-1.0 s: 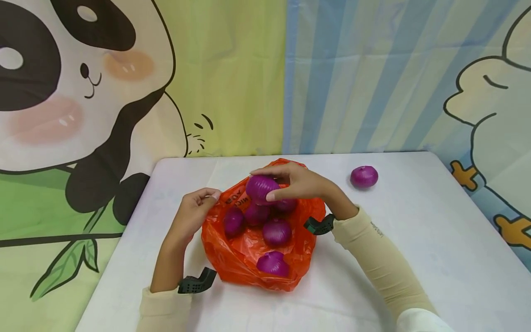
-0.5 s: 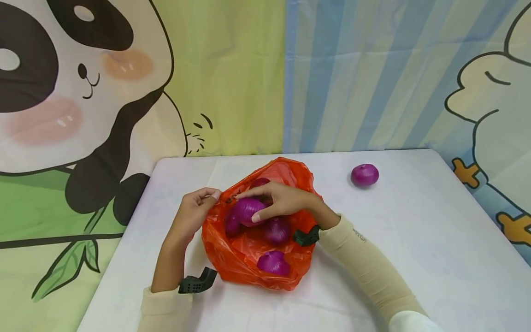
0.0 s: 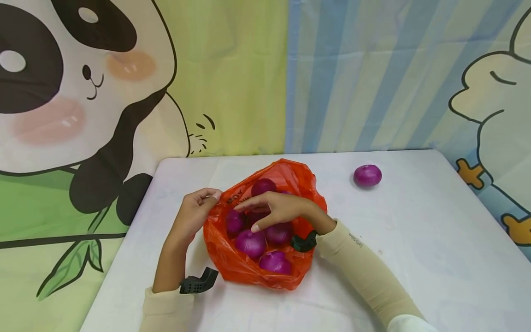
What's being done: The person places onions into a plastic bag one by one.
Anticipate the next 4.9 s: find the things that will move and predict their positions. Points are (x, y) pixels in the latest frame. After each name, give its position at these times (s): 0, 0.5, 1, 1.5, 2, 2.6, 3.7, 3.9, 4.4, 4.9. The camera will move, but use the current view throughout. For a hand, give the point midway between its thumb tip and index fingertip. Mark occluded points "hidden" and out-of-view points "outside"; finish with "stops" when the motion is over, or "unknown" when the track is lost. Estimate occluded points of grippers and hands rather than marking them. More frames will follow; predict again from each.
purple onion: (368, 175) (368, 175) (368, 175) (368, 175) (368, 175) (368, 175) (368, 177) (367, 177) (360, 168) (350, 159)
right hand: (241, 220) (246, 216) (265, 196) (303, 166) (322, 169) (352, 163) (361, 171) (360, 170) (355, 162) (344, 154)

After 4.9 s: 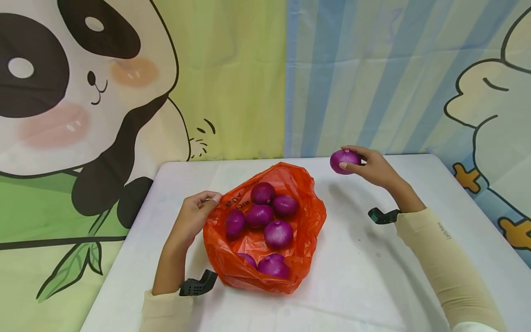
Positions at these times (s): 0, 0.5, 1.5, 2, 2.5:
purple onion: (345, 161) (331, 157) (274, 194) (255, 207) (250, 209)
right hand: (341, 158) (326, 154) (270, 190) (245, 206) (240, 208)

